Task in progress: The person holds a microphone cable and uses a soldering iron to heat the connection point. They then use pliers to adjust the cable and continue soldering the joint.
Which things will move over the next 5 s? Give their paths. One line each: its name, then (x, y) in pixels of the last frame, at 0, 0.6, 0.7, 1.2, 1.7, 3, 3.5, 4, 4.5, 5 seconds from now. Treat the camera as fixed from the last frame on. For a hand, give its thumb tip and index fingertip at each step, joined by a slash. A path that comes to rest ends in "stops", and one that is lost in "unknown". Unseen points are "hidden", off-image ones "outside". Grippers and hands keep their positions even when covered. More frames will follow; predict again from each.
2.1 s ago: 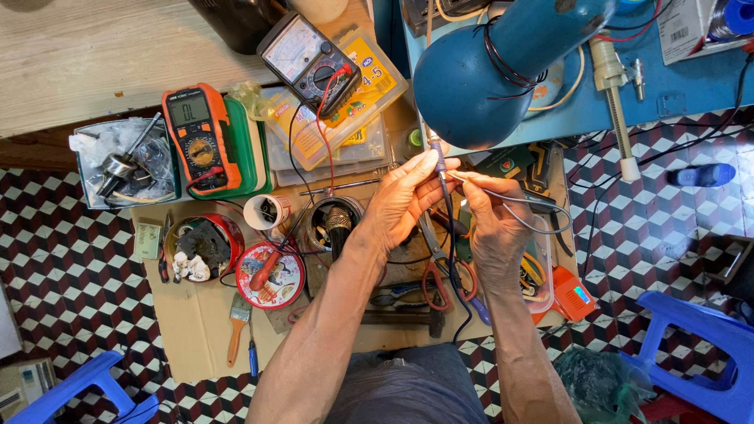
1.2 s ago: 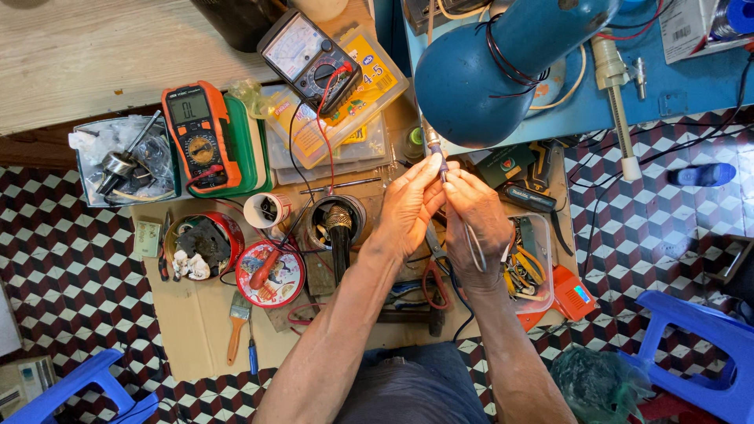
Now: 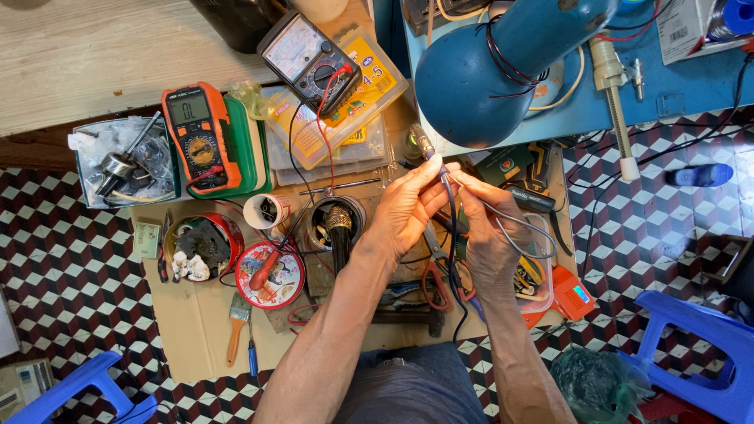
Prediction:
looped gray wire: (511, 220) (518, 220) (515, 218) (504, 224) (491, 236) (509, 211) (474, 246) (516, 216) (519, 211) (489, 235)
right hand: (466, 194)/(468, 183) (472, 193)/(475, 184) (466, 194)/(468, 184) (461, 192)/(465, 181) (454, 194)/(455, 182) (469, 189)/(468, 182) (451, 196)/(453, 188) (471, 191)/(472, 183) (472, 188)/(473, 181) (454, 193)/(458, 185)

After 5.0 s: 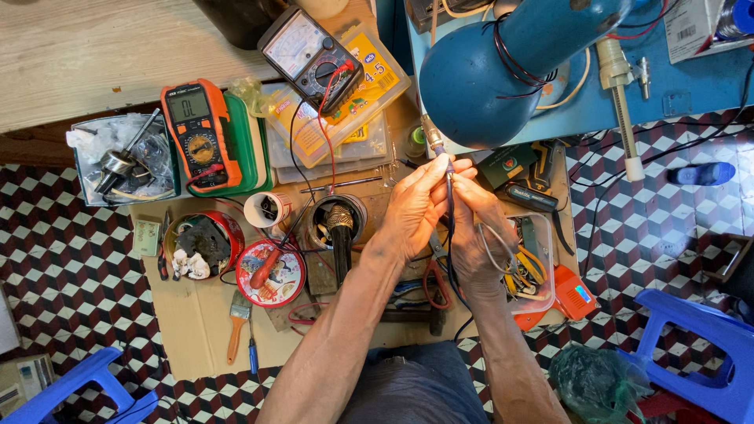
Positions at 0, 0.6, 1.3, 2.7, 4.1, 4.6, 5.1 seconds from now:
black microphone cable with metal and blue connector: (442, 154) (447, 160) (446, 159) (442, 165) (449, 183) (454, 175) (453, 155)
looped gray wire: (491, 237) (520, 207) (527, 202) (529, 219) (617, 234) (619, 212) (621, 186)
left hand: (438, 160)/(453, 157) (441, 160)/(457, 160) (437, 157)/(456, 150) (445, 193)/(436, 149) (428, 192)/(435, 187) (433, 183)/(434, 176) (434, 153)/(439, 149)
right hand: (456, 194)/(459, 185) (487, 186)/(489, 178) (490, 183)/(493, 175) (479, 201)/(484, 195) (516, 215)/(514, 206) (518, 198)/(515, 192) (564, 203)/(554, 180)

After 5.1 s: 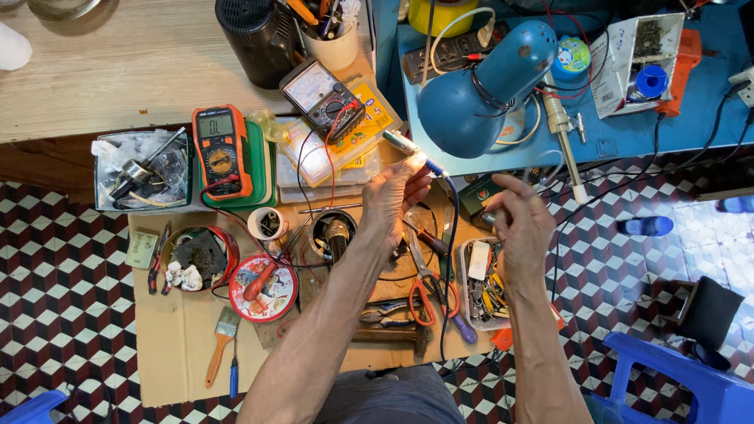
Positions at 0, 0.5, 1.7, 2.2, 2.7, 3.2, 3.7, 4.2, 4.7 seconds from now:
black microphone cable with metal and blue connector: (429, 165) (430, 169) (419, 165) (413, 153) (414, 152) (422, 157) stops
looped gray wire: (540, 177) (489, 168) (489, 176) (502, 162) (501, 162) (493, 165) (491, 169) (466, 196) (495, 177)
left hand: (416, 161)/(418, 163) (420, 167)/(422, 166) (421, 165)/(422, 169) (403, 146)/(412, 153) (407, 147)/(418, 151) (413, 152)/(423, 151) stops
right hand: (506, 191)/(498, 177) (452, 178)/(443, 183) (477, 189)/(460, 188) (485, 154)/(478, 154) (463, 156)/(459, 153) (448, 160)/(450, 155) (445, 164)/(448, 160) (438, 169)/(441, 163) (450, 171)/(452, 167)

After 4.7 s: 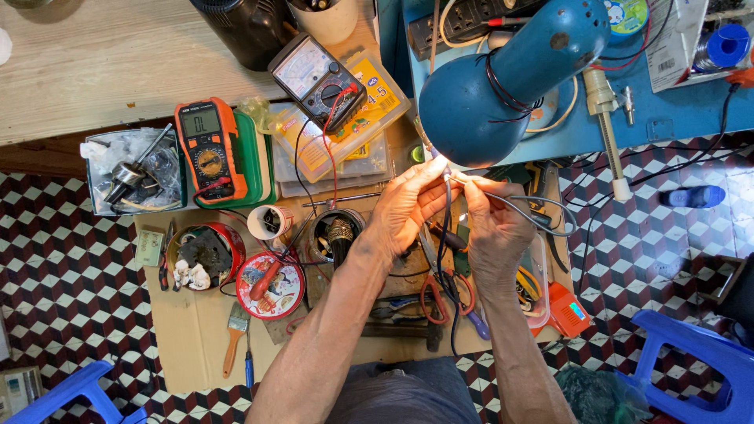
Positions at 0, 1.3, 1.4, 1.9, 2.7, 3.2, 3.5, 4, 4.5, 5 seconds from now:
looped gray wire: (530, 203) (518, 211) (516, 211) (495, 240) (510, 230) (524, 213) (526, 212) (531, 208) (522, 209) (491, 248)
left hand: (435, 162)/(445, 162) (432, 166)/(440, 166) (431, 167)/(441, 166) (434, 168)/(442, 169) (436, 171)/(444, 173) (428, 169)/(434, 174) (429, 168)/(435, 176) stops
right hand: (473, 191)/(476, 187) (466, 194)/(468, 189) (464, 195)/(465, 188) (457, 197)/(458, 192) (470, 205)/(478, 199) (465, 203)/(469, 195) (468, 201)/(470, 194) (472, 200)/(477, 197) (464, 198)/(467, 193) (451, 205)/(455, 197)

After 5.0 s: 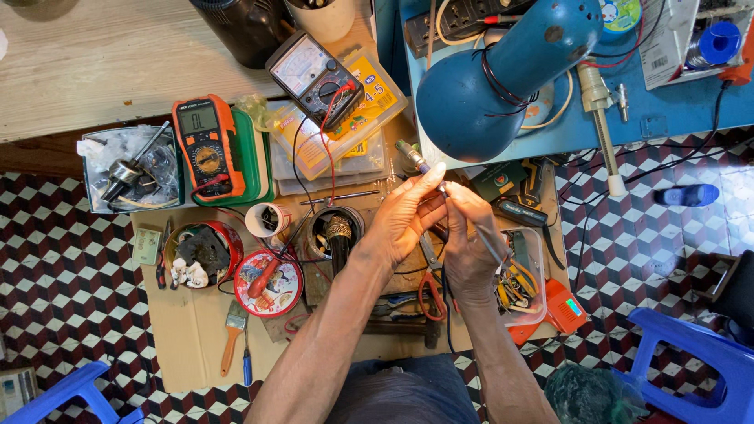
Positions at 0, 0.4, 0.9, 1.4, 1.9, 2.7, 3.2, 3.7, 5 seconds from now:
looped gray wire: (490, 246) (510, 216) (502, 221) (521, 207) (516, 213) (489, 237) (475, 251) (516, 218) (507, 222)
right hand: (450, 204)/(455, 195) (461, 197)/(463, 190) (458, 198)/(462, 194) (464, 197)/(468, 190) (459, 201)/(465, 194) (449, 205)/(453, 198) (444, 205)/(450, 201) (462, 203)/(468, 199) (454, 205)/(460, 200)

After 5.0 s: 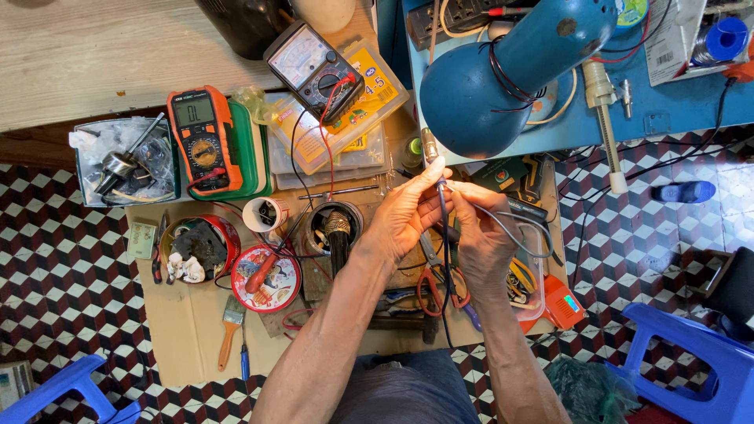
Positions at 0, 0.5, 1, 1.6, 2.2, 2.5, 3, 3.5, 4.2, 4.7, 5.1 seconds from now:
looped gray wire: (511, 218) (483, 244) (503, 225) (514, 219) (504, 221) (516, 215) (509, 214) (467, 255) (506, 222) stops
right hand: (457, 200)/(464, 195) (440, 205)/(447, 201) (452, 208)/(458, 201) (458, 205)/(463, 199) (449, 206)/(455, 200) (458, 203)/(464, 197) (449, 202)/(453, 197) (435, 206)/(438, 201) (453, 206)/(459, 201) stops

